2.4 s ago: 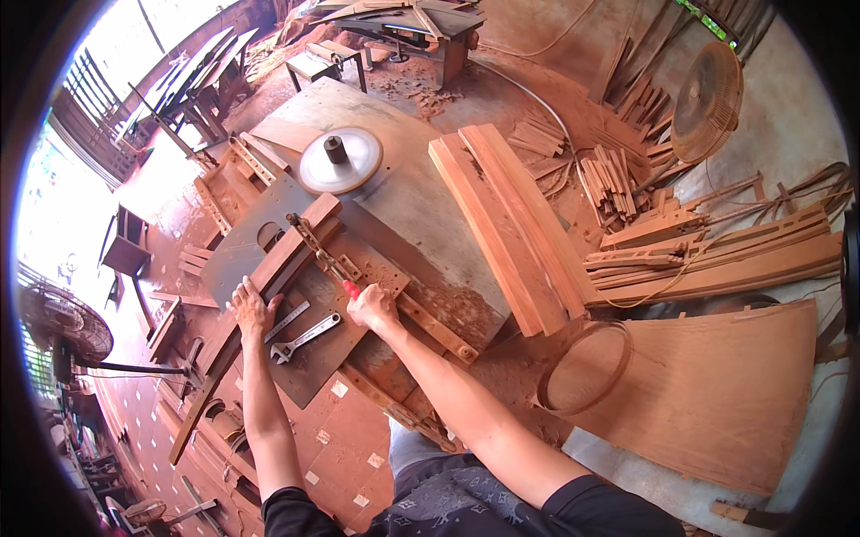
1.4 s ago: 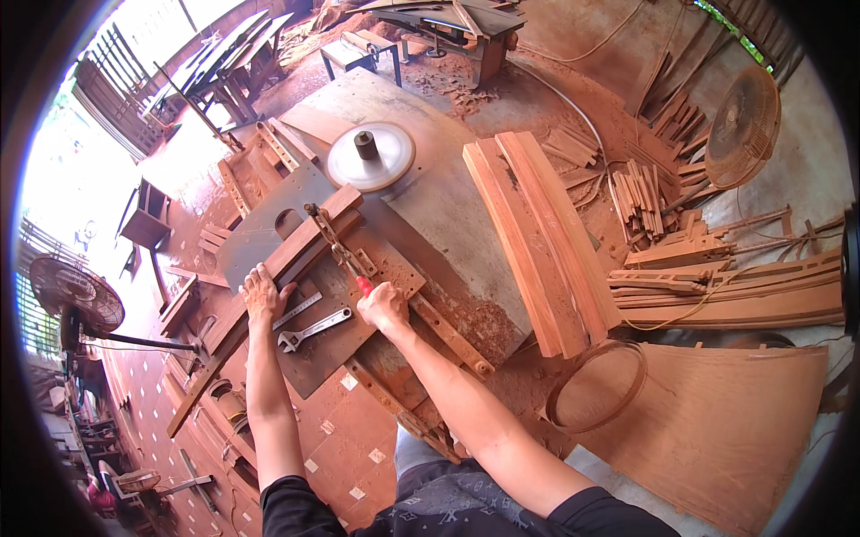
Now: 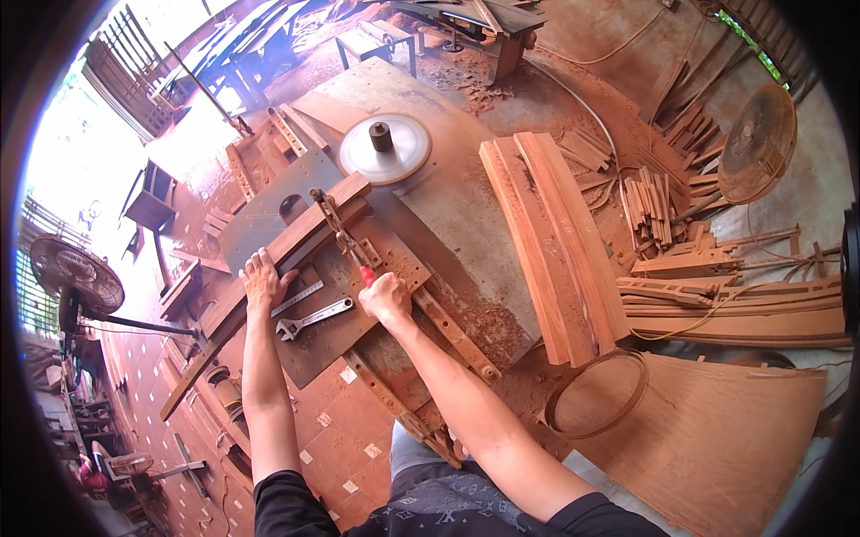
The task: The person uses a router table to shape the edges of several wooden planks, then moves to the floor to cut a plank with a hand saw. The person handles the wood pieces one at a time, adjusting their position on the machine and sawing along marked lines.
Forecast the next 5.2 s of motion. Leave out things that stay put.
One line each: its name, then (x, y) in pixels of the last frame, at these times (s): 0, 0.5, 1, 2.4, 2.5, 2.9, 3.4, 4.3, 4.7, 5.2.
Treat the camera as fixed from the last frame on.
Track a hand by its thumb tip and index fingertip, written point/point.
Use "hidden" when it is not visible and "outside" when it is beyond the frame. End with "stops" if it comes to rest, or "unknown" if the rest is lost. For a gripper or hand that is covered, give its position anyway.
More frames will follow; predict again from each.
wooden plank: hidden (282, 246) (279, 241) (321, 278) (319, 281) (246, 314) (323, 253) (570, 345) (560, 276) (549, 224)
sliding metal table with wooden fence: (316, 268) (318, 265) (314, 260) (341, 304) (341, 308) (351, 301) stops
red-handled toggle clamp: (352, 247) (353, 242) (349, 238) (399, 298) (399, 299) (399, 306) (407, 312) stops
right hand: (367, 280)/(372, 293) (368, 277)/(376, 292) (363, 272)/(371, 285) (413, 327)/(415, 323) (412, 330)/(417, 334) (410, 339)/(418, 328) (363, 423)/(386, 380) (565, 442)/(589, 434) (572, 370)/(599, 356) (569, 316)/(592, 304)

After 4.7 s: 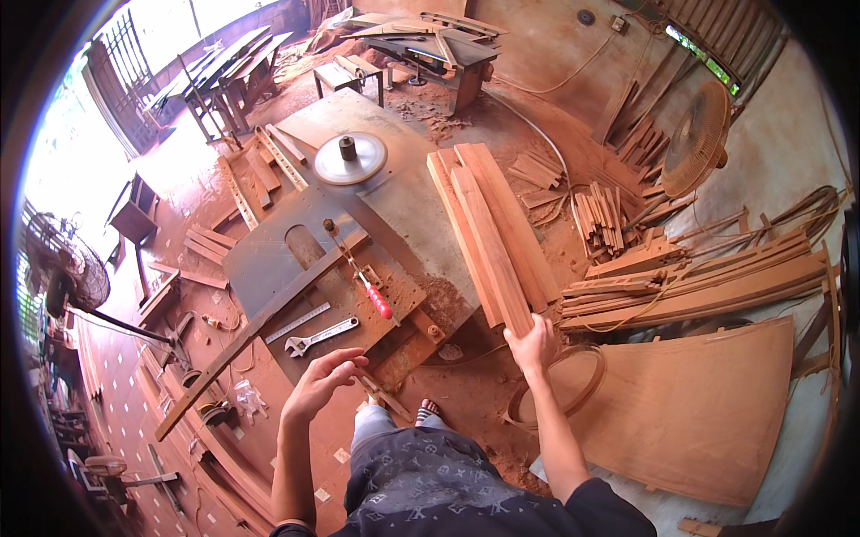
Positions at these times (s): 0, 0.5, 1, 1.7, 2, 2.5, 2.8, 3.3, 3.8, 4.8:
wooden plank: (492, 251) (483, 213) stops
left hand: (352, 365)/(362, 352) (287, 383)/(297, 370) (198, 310)/(200, 313) (289, 252)/(289, 249) (293, 248)/(295, 252) (257, 289)/(256, 289) (197, 305)/(196, 305) (193, 396)/(196, 385) (282, 476)/(281, 473) (236, 428)/(266, 418)
right hand: (511, 331)/(535, 317) (502, 283)/(521, 271) (512, 354)/(525, 347) (395, 370)/(414, 366) (389, 369)/(407, 368) (377, 367)/(393, 368) (383, 388)/(396, 389) (433, 437)/(441, 441) (415, 437)/(425, 443) (223, 433)/(228, 409)

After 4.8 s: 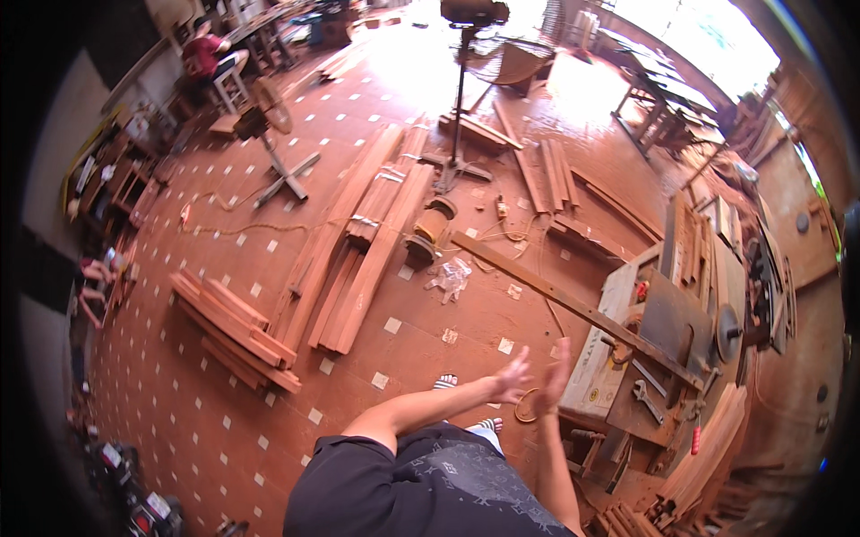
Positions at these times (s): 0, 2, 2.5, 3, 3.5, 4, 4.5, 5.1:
left hand: (532, 350)/(535, 366) (287, 303)/(282, 315) (285, 289)/(281, 303) (281, 246)/(278, 258) (265, 186)/(265, 197) (269, 172)/(268, 183) (296, 122)/(296, 133) (305, 85)/(303, 93)

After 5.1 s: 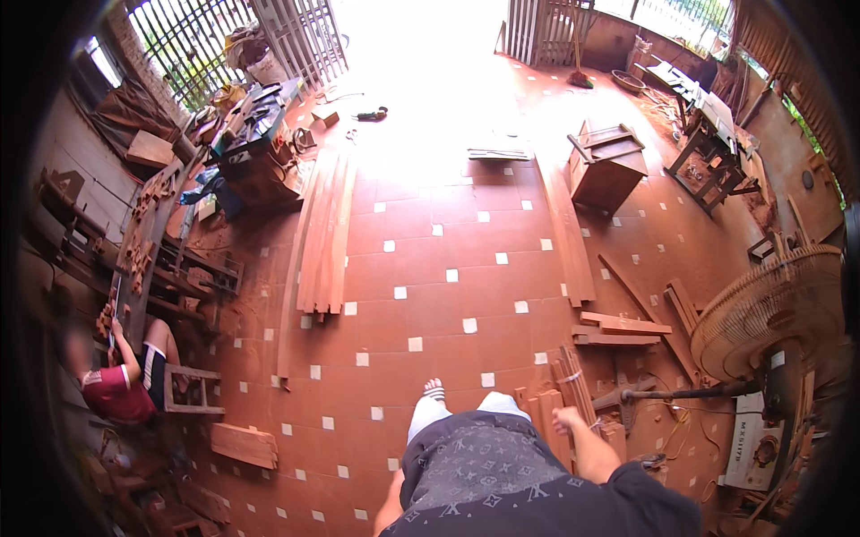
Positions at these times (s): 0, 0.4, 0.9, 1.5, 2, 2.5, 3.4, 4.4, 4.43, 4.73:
left hand: (413, 463)/(415, 469) (337, 354)/(336, 362) (388, 299)/(385, 308) (434, 175)/(435, 193) (503, 90)/(501, 94) (520, 111)/(517, 115) (538, 136)/(538, 141) (527, 227)/(526, 225) (524, 240)/(524, 239) (487, 308)/(488, 311)
right hand: (550, 414)/(549, 421) (503, 424)/(504, 435) (532, 299)/(530, 305) (526, 236)/(529, 249) (540, 168)/(534, 185) (580, 106)/(570, 114) (440, 146)/(432, 151) (394, 193)/(394, 190) stops

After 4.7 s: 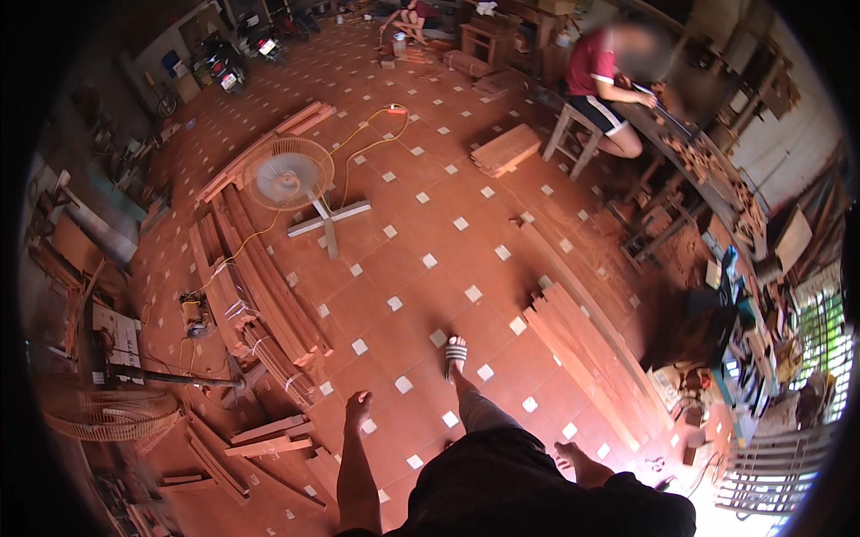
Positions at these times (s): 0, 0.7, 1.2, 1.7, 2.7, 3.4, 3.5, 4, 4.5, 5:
small dusty pedestal fan: (292, 177) (292, 177) (292, 177) (292, 177) (288, 178) (284, 177) (286, 173) (288, 166) (311, 129) (361, 87)
left hand: (368, 395)/(368, 394) (362, 313)/(366, 325) (370, 226)/(377, 238) (392, 174)/(403, 182) (312, 123)/(316, 128) (296, 136)/(297, 145) (298, 137)/(293, 148) (297, 134)/(279, 154) (312, 107)/(292, 121) (350, 76)/(333, 89)
right hand: (552, 441)/(555, 451) (462, 166)/(468, 174) (453, 125)/(461, 130) (304, 104)/(305, 106) (277, 159)/(275, 155) (275, 160)/(273, 154) (275, 156)/(273, 149) (281, 137)/(276, 131) (304, 93)/(298, 90) (347, 52)/(341, 50)

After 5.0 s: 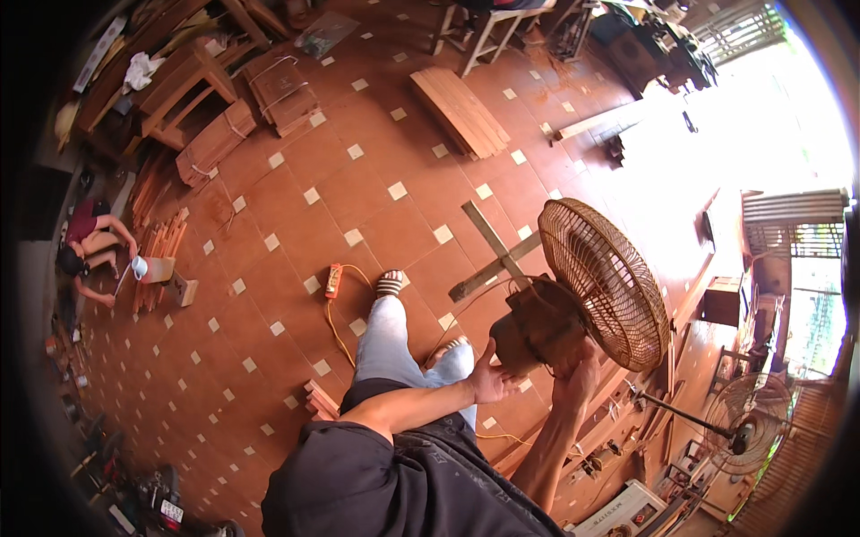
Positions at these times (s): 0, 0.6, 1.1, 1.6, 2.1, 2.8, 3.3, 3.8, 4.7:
small dusty pedestal fan: (575, 302) (502, 216) (399, 183) (302, 185) (267, 178) (276, 169) (262, 162) (262, 162) hidden
left hand: (489, 342)/(525, 367) (431, 291)/(484, 299) (334, 259)/(393, 268) (234, 225)/(278, 249) (207, 204)/(241, 237) (210, 177)/(232, 202) (265, 211)/(263, 226) (327, 253)/(312, 256) (592, 184)/(580, 183)
right hand: (590, 342)/(584, 361) (521, 248)/(523, 271) (367, 193)/(362, 210) (267, 188)/(258, 201) (231, 175)/(219, 180) (224, 156)/(224, 166) (356, 267)/(371, 268) (478, 389)/(471, 392) (612, 350)/(603, 356)

